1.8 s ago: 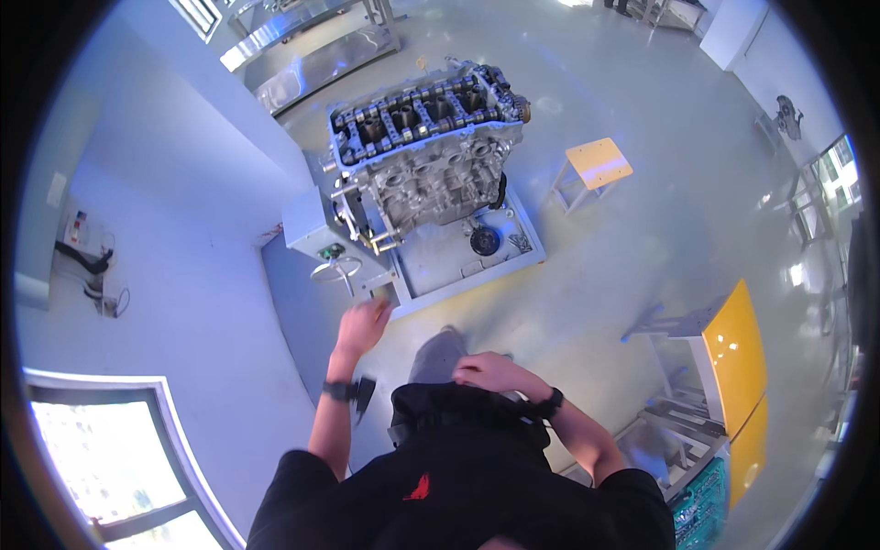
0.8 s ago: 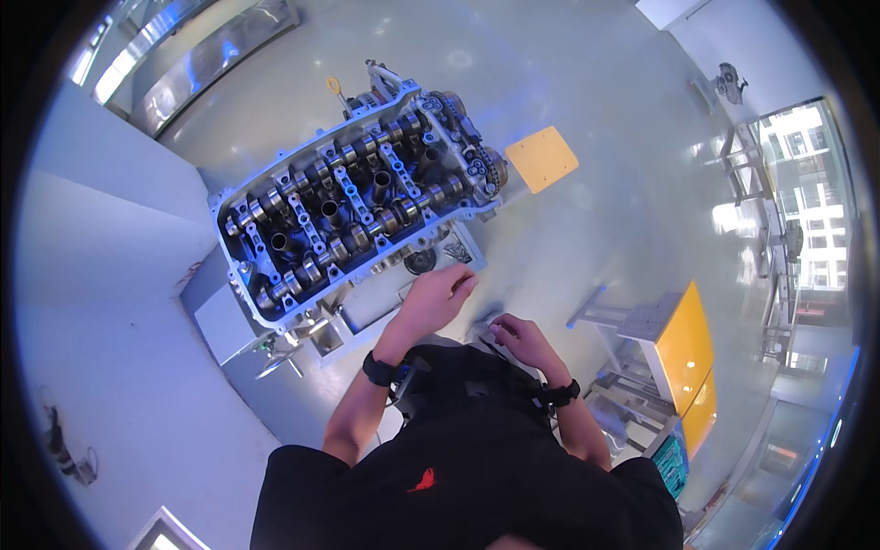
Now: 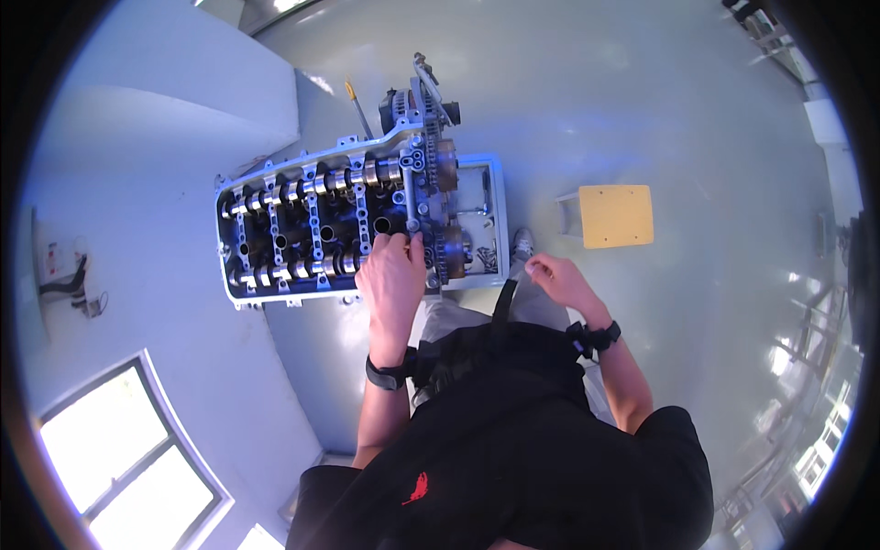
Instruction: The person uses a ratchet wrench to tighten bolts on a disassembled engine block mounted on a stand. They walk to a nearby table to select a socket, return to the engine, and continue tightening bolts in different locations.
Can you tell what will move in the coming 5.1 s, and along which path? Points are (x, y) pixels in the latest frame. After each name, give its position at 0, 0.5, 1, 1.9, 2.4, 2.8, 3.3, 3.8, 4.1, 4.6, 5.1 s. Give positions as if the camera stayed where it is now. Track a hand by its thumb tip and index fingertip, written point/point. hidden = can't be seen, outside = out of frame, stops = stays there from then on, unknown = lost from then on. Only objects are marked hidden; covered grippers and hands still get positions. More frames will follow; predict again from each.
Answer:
left hand: (420, 239)/(407, 252) (415, 230)/(403, 237) (415, 225)/(403, 232) (415, 225)/(403, 229) (405, 222)/(388, 230) (381, 231)/(368, 234) (383, 221)/(370, 222) (429, 311)/(431, 305) (513, 434)/(519, 428) (567, 390)/(568, 380) (612, 353)/(611, 345)
right hand: (536, 272)/(534, 268) (529, 260)/(528, 257) (521, 250)/(519, 248) (480, 221)/(476, 195) (495, 206)/(490, 201) (549, 215)/(541, 219) (583, 232)/(578, 233) (612, 268)/(613, 267) (616, 240)/(625, 241) (478, 251)/(492, 250) (498, 264)/(512, 261)

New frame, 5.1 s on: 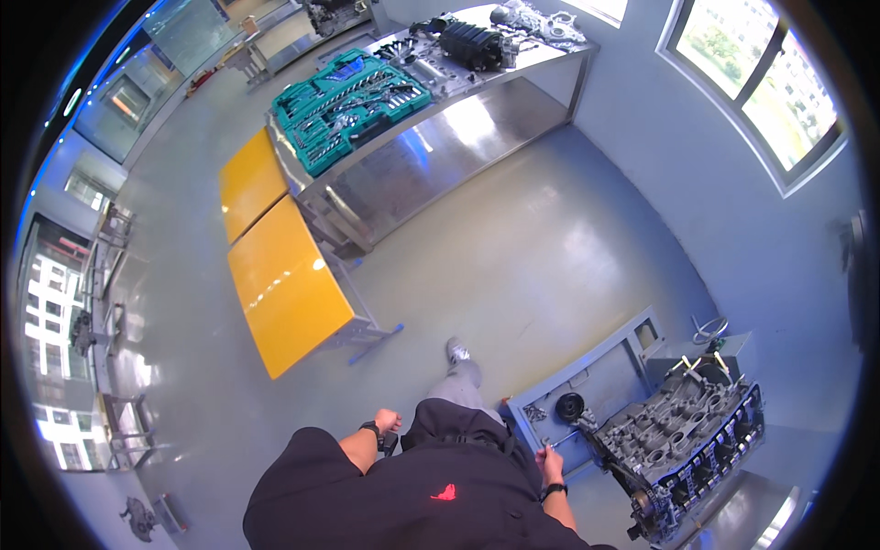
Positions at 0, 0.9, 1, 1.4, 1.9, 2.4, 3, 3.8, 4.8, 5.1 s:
black-handled socket driver: hidden (398, 88) (398, 88) (398, 88) (405, 85) (411, 107) (415, 106) (461, 127) (438, 153) (438, 152)
left hand: (398, 415)/(403, 419) (378, 404)/(381, 408) (376, 436)/(381, 439) (394, 355)/(395, 355) (330, 208)/(332, 210) (400, 110)/(401, 111) (420, 114)/(411, 117) (340, 80)/(344, 82) (409, 95)/(409, 96) (402, 100)/(401, 95)
right hand: (551, 446)/(540, 454) (530, 283)/(530, 291) (512, 251)/(514, 259) (444, 121)/(447, 120) (416, 103)/(423, 101) (421, 134)/(431, 136) (412, 121)/(425, 133) (469, 153)/(484, 159) (437, 175)/(448, 186) (438, 174)/(449, 185)

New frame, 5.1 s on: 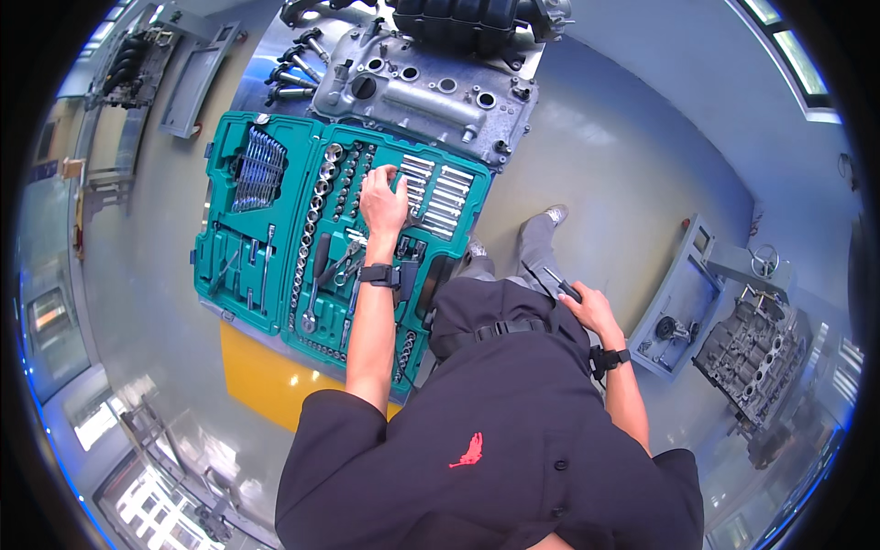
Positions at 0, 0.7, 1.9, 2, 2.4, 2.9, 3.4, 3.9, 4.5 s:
black-handled socket driver: (565, 286) (566, 285) (616, 312) (621, 332) (634, 423) (644, 436) (687, 441) (696, 441) (697, 461)
deep chrome socket: hidden hidden hidden hidden (644, 346) (678, 387) (701, 420) (706, 431) (711, 442)
left hand: (405, 182)/(395, 172) (418, 204)/(398, 193) (474, 195)/(480, 201) (513, 210)/(517, 219) (656, 342)/(653, 346) (675, 407)/(671, 410) (708, 414)/(705, 422) (714, 419)/(707, 423) (715, 441)/(707, 445)
right hand: (565, 298)/(575, 295) (564, 297)/(573, 294) (600, 320)/(602, 313) (607, 338)/(609, 330) (623, 417)/(618, 413) (640, 434)/(629, 430) (678, 438)/(672, 439) (689, 437)/(680, 437) (693, 457)/(685, 453)

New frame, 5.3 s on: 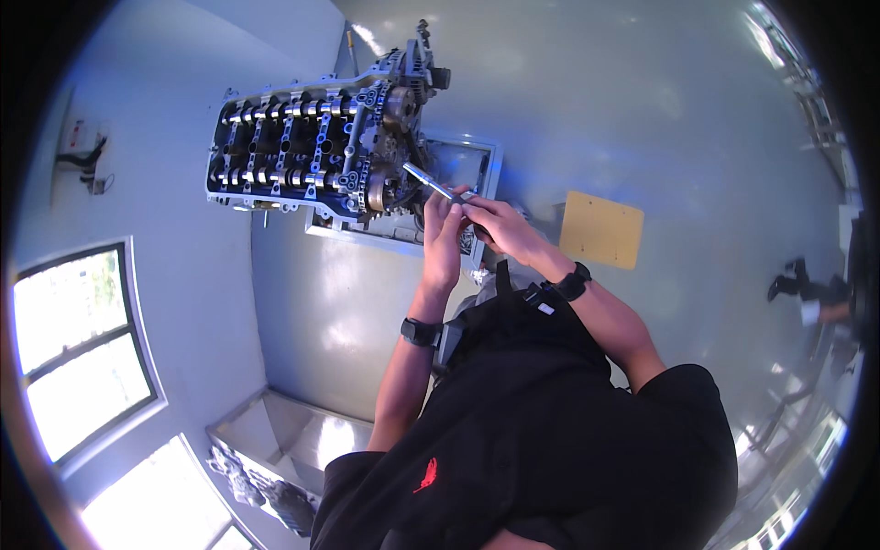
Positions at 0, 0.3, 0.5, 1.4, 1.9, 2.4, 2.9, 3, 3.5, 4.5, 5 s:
black-handled socket driver: (459, 201) (441, 183) (439, 184) (453, 178) (451, 165) (452, 171) (454, 168) (456, 166) (459, 161) (467, 164) (470, 161)
deep chrome socket: (417, 172) (397, 163) (393, 170) (402, 162) (401, 153) (397, 155) (399, 154) (401, 153) (404, 151) (415, 157) (433, 154)
left hand: (451, 207)/(449, 187) (441, 195)/(434, 178) (436, 196)/(427, 184) (436, 172)/(445, 171) (434, 165)/(443, 154) (429, 166)/(427, 154) (431, 167)/(426, 156) (430, 164)/(424, 156) (434, 156)/(429, 151) (425, 159)/(432, 149) (430, 155)/(448, 145)
right hand: (473, 210)/(463, 221) (452, 179)/(442, 192) (453, 175)/(449, 193) (468, 178)/(459, 172) (483, 175)/(473, 176) (479, 164)/(464, 167) (473, 159)/(462, 175) (472, 164)/(460, 173) (474, 162)/(468, 174) (499, 162)/(493, 170) (502, 154)/(497, 165)

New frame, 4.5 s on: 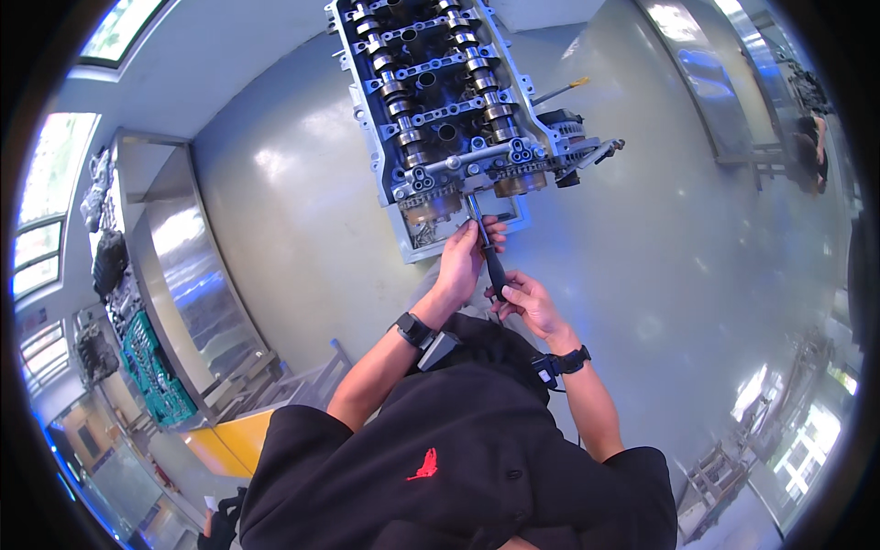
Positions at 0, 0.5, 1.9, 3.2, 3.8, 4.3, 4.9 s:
black-handled socket driver: (492, 261) (496, 262) (481, 270) (463, 258) (460, 254) (463, 255) (470, 247)
deep chrome socket: (474, 208) (486, 221) (463, 211) (465, 206) stops
left hand: (478, 223)/(491, 220) (484, 225)/(502, 234) (455, 214)/(472, 213) (440, 200)/(459, 203) (441, 199)/(456, 194) (446, 199)/(464, 198) (442, 198)/(462, 198)
right hand: (507, 289)/(498, 282) (516, 288)/(504, 282) (499, 293)/(485, 282) (491, 282)/(473, 287) (487, 286)/(468, 278) (489, 278)/(467, 277) (495, 272)/(470, 271)

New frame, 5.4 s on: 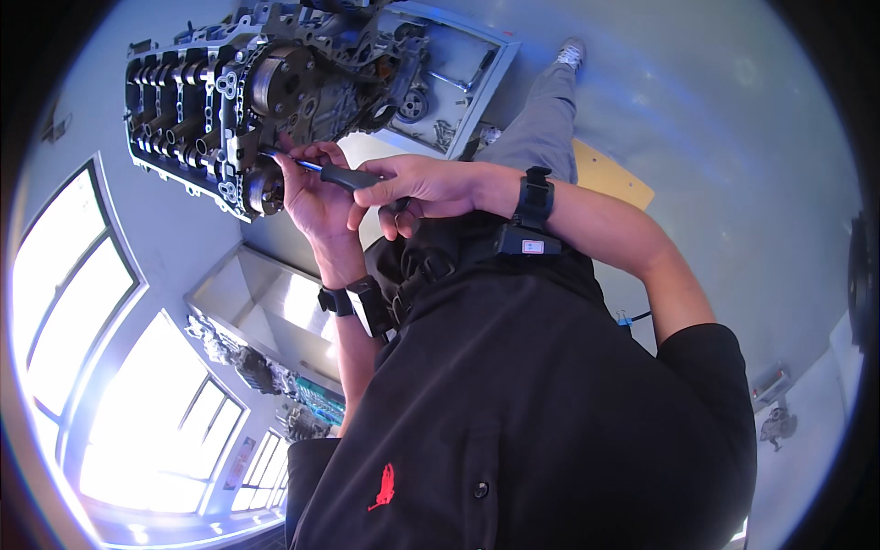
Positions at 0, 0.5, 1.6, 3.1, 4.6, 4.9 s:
black-handled socket driver: (338, 175) (343, 173) (360, 163) (407, 108) (347, 143) (346, 145)
deep chrome socket: (276, 154) (273, 154) (291, 143) (330, 93) (283, 123) (282, 128)
left hand: (274, 168)/(288, 140) (282, 169)/(294, 144) (293, 150)/(315, 123) (302, 102)/(317, 82) (283, 136)/(301, 116) (281, 138)/(299, 120)
right hand: (364, 172)/(356, 202) (365, 164)/(350, 198) (368, 157)/(357, 152) (420, 97)/(419, 98) (374, 156)/(375, 150) (371, 156)/(368, 151)

